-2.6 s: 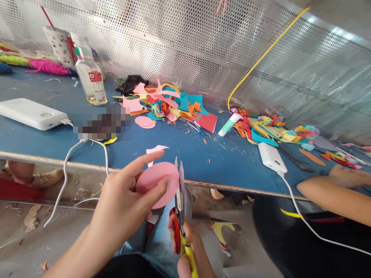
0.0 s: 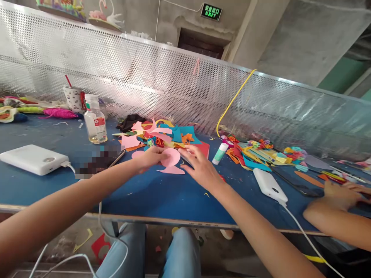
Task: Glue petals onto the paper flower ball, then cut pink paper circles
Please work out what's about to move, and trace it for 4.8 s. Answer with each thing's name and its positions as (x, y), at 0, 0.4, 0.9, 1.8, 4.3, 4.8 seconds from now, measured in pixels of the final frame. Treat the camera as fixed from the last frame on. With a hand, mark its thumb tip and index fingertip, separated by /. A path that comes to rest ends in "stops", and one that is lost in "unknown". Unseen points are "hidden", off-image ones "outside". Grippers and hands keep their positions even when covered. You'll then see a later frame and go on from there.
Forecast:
pink paper circle: (170, 158) (166, 159) (167, 165) (165, 170) (164, 180) (166, 182)
left hand: (172, 155)/(172, 157) (168, 162)/(169, 162) (168, 170)/(169, 169) (162, 168)/(155, 174) unknown
right hand: (183, 163)/(179, 151) (168, 159)/(171, 159) (168, 169)/(168, 160) (173, 171)/(166, 172) (168, 183)/(170, 184) (172, 188)/(171, 191)

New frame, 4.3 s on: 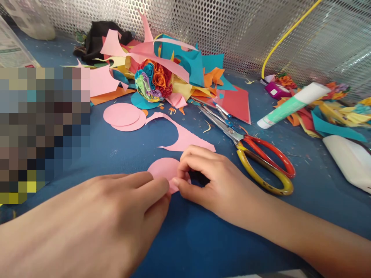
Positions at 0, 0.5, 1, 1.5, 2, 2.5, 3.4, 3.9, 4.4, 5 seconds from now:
pink paper circle: (166, 173) (171, 176) (170, 180) (161, 186) (161, 191) (183, 165) (173, 187) (177, 176) (185, 168) (181, 194)
right hand: (177, 179)/(182, 183) (188, 195)/(183, 196) (197, 186)/(189, 188) (180, 193)/(176, 201) (190, 200)/(180, 204) (197, 166)/(207, 166) (183, 188)/(185, 184) (179, 187)/(179, 162) (209, 161)/(197, 144) (211, 188)/(204, 206)

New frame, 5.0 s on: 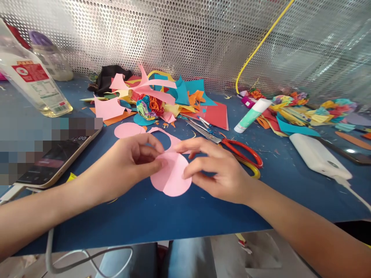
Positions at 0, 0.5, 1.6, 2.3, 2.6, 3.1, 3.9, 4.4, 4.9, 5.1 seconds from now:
pink paper circle: (172, 174) (172, 159) (173, 163) (172, 162) (172, 162) (172, 162) (174, 172) (171, 174) (171, 164) (170, 164)
left hand: (168, 163)/(161, 160) (165, 159)/(167, 145) (166, 162)/(171, 161) (168, 165)/(172, 160) (169, 165)/(174, 160) (168, 166)/(173, 161) (174, 175)/(182, 169) (167, 169)/(176, 164) (171, 156)/(176, 155) (171, 155)/(171, 157)
right hand: (189, 169)/(185, 179) (179, 164)/(181, 163) (181, 163)/(180, 164) (180, 162)/(180, 161) (179, 161)/(178, 159) (180, 163)/(181, 168) (179, 166)/(180, 164) (177, 166)/(176, 168) (189, 153)/(176, 150) (176, 167)/(169, 154)

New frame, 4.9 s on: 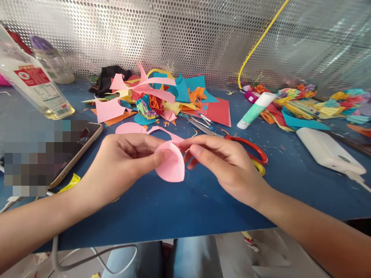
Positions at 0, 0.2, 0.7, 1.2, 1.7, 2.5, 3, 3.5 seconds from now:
pink paper circle: (170, 162) (170, 162) (174, 168) (176, 167) (179, 165) (180, 170) (176, 160) (175, 155)
left hand: (171, 154)/(176, 153) (171, 153)/(171, 155) (175, 163)/(182, 171) (174, 166)/(180, 163) (172, 166)/(180, 161) (169, 174)/(198, 166) (172, 154)/(175, 149) (177, 162)/(174, 158)
right hand: (189, 151)/(176, 148) (176, 166)/(169, 153) (176, 167)/(175, 166) (180, 167)/(180, 168) (180, 166)/(174, 163) (183, 168)/(176, 169) (183, 172)/(170, 147) (188, 156)/(183, 157)

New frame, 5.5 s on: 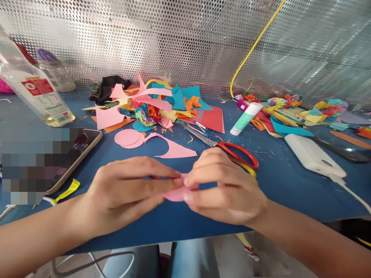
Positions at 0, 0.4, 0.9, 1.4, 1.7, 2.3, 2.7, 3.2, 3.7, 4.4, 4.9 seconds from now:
pink paper circle: (179, 190) (171, 161) (176, 170) (177, 179) (179, 176) (174, 168) (167, 185) (166, 188) (166, 189) (168, 181) (169, 174)
left hand: (164, 190)/(186, 193) (169, 165)/(172, 159) (167, 170)/(176, 168) (176, 195)/(181, 179) (172, 174)/(173, 164) (170, 169)/(168, 166) (168, 177)/(168, 180) (167, 180)/(165, 184) (167, 182)/(166, 189) (169, 173)/(167, 176) (172, 171)/(173, 173)
right hand: (186, 193)/(188, 207) (179, 167)/(180, 164) (172, 178)/(172, 172) (180, 176)/(176, 172) (182, 166)/(175, 165) (179, 171)/(179, 168) (181, 174)/(178, 182) (175, 178)/(171, 181) (174, 178)/(173, 184) (178, 172)/(173, 173) (178, 170)/(174, 171)

